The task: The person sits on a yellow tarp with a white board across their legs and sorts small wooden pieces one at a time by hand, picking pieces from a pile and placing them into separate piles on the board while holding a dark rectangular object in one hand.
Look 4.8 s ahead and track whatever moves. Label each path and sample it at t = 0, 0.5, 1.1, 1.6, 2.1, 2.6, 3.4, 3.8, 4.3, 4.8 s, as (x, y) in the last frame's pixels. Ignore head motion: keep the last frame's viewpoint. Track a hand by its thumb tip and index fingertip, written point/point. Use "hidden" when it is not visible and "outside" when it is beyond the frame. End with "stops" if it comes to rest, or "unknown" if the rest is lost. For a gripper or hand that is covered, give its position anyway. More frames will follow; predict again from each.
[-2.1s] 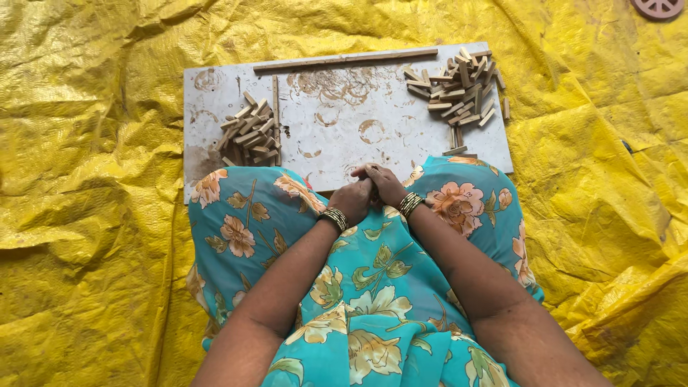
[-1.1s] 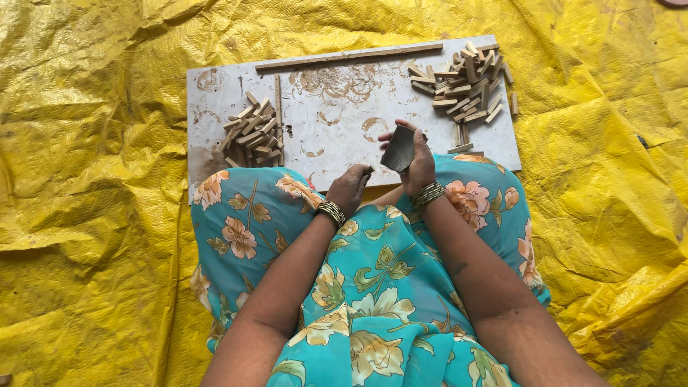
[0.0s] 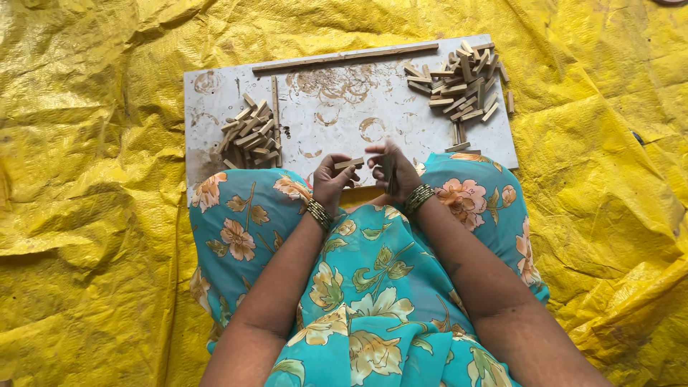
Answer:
dark sandpaper piece: (392, 178) (400, 167) hidden hidden hidden hidden (402, 150) (394, 158) (372, 174) (372, 171)
small wooden block: (348, 163) (359, 172) hidden hidden hidden hidden (364, 166) (364, 164) (365, 174) (366, 184)
left hand: (355, 162)/(352, 155) (367, 171)/(369, 165) (381, 191)/(378, 184) (372, 190)/(369, 177) (370, 187)/(366, 177) (369, 187)/(366, 178) (364, 170)/(369, 160) (365, 170)/(372, 167) (374, 178)/(385, 179) (373, 177)/(374, 184)
right hand: (385, 137)/(363, 148) (425, 135)/(398, 139) (363, 157)/(350, 156) (357, 154)/(350, 143) (358, 152)/(347, 149) (363, 148)/(352, 143) (408, 118)/(387, 115) (391, 124)/(376, 127) (368, 141)/(371, 145) (372, 144)/(377, 142)

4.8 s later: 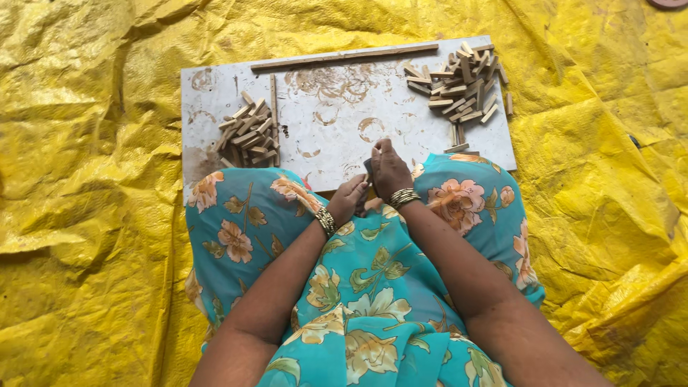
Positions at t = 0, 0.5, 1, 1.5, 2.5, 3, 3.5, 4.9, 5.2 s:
dark sandpaper piece: (370, 172) (380, 170) (385, 164) (378, 167) (377, 170) (379, 177) (389, 169) (378, 170) (392, 162)
small wooden block: (364, 185) (366, 176) (369, 180) (366, 173) (362, 174) (360, 177) (354, 165) (369, 172) (358, 171)
left hand: (371, 178)/(372, 185) (370, 180)/(368, 182) (370, 183)/(366, 177) (364, 176)/(358, 173) (360, 175)/(360, 170) (365, 181)/(360, 166) (356, 163)/(352, 157) (368, 175)/(373, 170) (364, 171)/(359, 167)
right hand: (370, 145)/(376, 143) (384, 134)/(384, 135) (389, 127)/(396, 129) (379, 136)/(387, 137) (378, 132)/(382, 135) (371, 140)/(359, 153) (388, 131)/(368, 147) (374, 134)/(379, 145) (397, 118)/(381, 136)

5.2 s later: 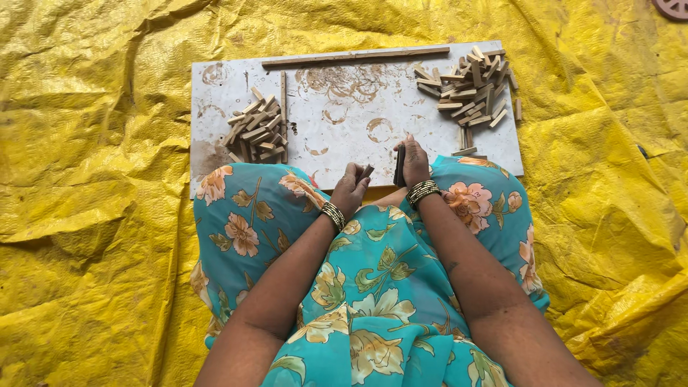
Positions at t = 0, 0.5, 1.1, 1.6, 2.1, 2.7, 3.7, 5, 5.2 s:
dark sandpaper piece: (400, 166) (384, 167) (376, 174) (392, 171) (389, 169) (381, 170) (413, 139) (390, 130) (387, 128)
small wooden block: (365, 173) (373, 178) (374, 175) (374, 173) (378, 175) (217, 112) (228, 117) (225, 128) (225, 128)
small wooden block: hidden hidden hidden hidden hidden hidden hidden (437, 94) (372, 114)
left hand: (371, 173)/(366, 169) (375, 181)/(373, 176) (373, 182)/(373, 174) (371, 178)/(372, 169) (374, 178)/(371, 175) (217, 108)/(209, 105) (230, 106)/(237, 108) (270, 82)/(277, 81) (335, 115)/(346, 112)
right hand: (407, 121)/(390, 138) (388, 135)/(390, 146) (376, 147)/(382, 153) (396, 132)/(399, 138) (390, 136)/(395, 144) (379, 136)/(379, 148) (407, 107)/(407, 108) (434, 105)/(432, 88) (374, 132)/(368, 114)

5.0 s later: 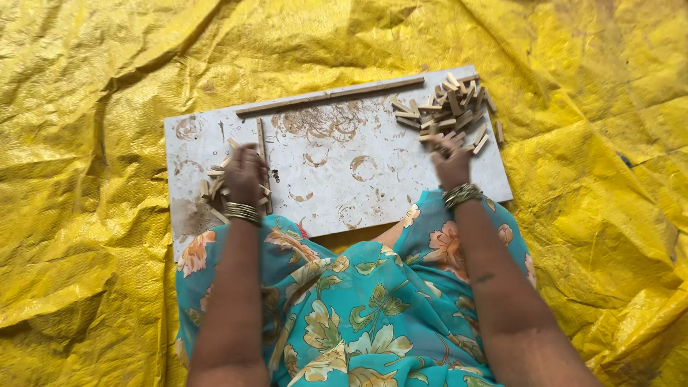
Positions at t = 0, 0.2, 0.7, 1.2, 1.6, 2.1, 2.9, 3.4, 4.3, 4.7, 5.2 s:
dark sandpaper piece: (386, 181) (382, 180) (379, 189) (369, 177) (371, 172) (373, 167) (373, 168) (382, 151) hidden hidden (374, 165)
small wooden block: (431, 138) (365, 166) (344, 170) (348, 170) (360, 171) (346, 168) (358, 166) (366, 164) hidden hidden (363, 160)
left hand: (251, 145)/(258, 142) (325, 170)/(335, 163) (338, 162)/(350, 168) (332, 156)/(351, 162) (341, 161)/(362, 168) (337, 153)/(350, 152) (365, 166)/(367, 171) (362, 165)/(367, 163) (367, 175)/(363, 164) (371, 175)/(367, 172) (361, 163)/(361, 164)
right hand: (430, 149)/(426, 131) (369, 185)/(360, 166) (365, 170)/(355, 160) (366, 148)/(368, 148) (353, 162)/(371, 149) (376, 137)/(371, 140) (370, 141)/(379, 140) (387, 128)/(375, 128) (363, 149)/(354, 156) (362, 149)/(350, 160) (378, 139)/(363, 148)

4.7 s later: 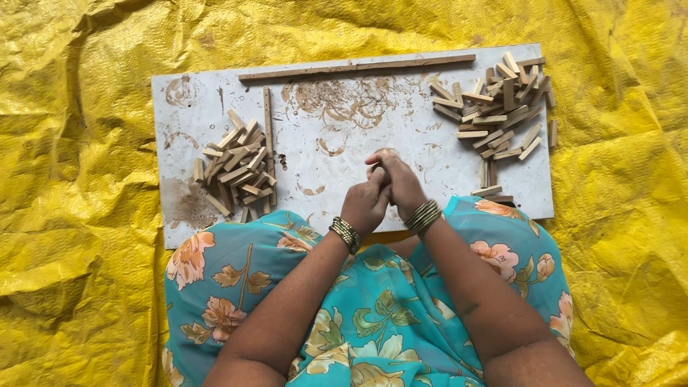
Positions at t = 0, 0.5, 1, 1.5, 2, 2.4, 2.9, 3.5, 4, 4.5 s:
small wooden block: hidden (384, 173) (376, 159) (381, 167) hidden hidden hidden (386, 173) (387, 175) (394, 178)
left hand: (390, 185)/(386, 179) (382, 178)/(380, 175) (372, 164)/(376, 162) (379, 175)/(382, 162) (387, 193)/(386, 184) (387, 196)/(386, 186) (380, 187)/(377, 179) (386, 182)/(387, 177) (377, 172)/(384, 184) (384, 177)/(390, 187)
right hand: (384, 153)/(367, 162) (405, 141)/(384, 148) (398, 144)/(381, 151) (405, 142)/(386, 143) (381, 154)/(372, 154) (381, 157)/(368, 165) (383, 157)/(371, 159) (400, 144)/(375, 161) (404, 140)/(406, 144) (412, 136)/(414, 142)

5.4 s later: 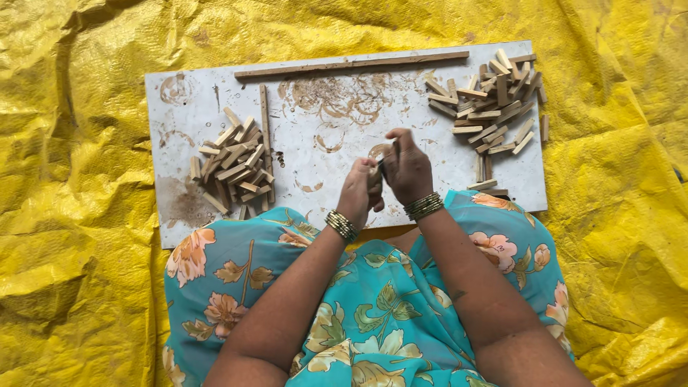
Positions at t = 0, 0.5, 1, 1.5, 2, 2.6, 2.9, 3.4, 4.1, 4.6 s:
dark sandpaper piece: (384, 172) (402, 163) (399, 166) (409, 158) (413, 178) (422, 187) (446, 187) hidden hidden (407, 225)
small wooden block: (375, 167) (382, 168) (381, 172) (383, 167) (275, 130) hidden hidden hidden hidden hidden
small wooden block: hidden hidden hidden hidden hidden hidden hidden hidden (522, 157) (390, 192)
left hand: (367, 161)/(375, 171) (374, 162)/(382, 175) (372, 162)/(382, 175) (374, 159)/(380, 175) (275, 136)/(274, 131) (224, 142)/(225, 130) (245, 152)/(245, 145) (269, 167)/(273, 163) (280, 175)/(283, 169) (353, 201)/(357, 191)
right hand: (387, 145)/(392, 138) (412, 127)/(408, 129) (413, 128)/(410, 128) (422, 121)/(413, 127) (426, 136)/(416, 141) (437, 144)/(423, 150) (450, 158)/(441, 152) (521, 161)/(530, 142) (506, 150)/(504, 157) (401, 206)/(388, 190)

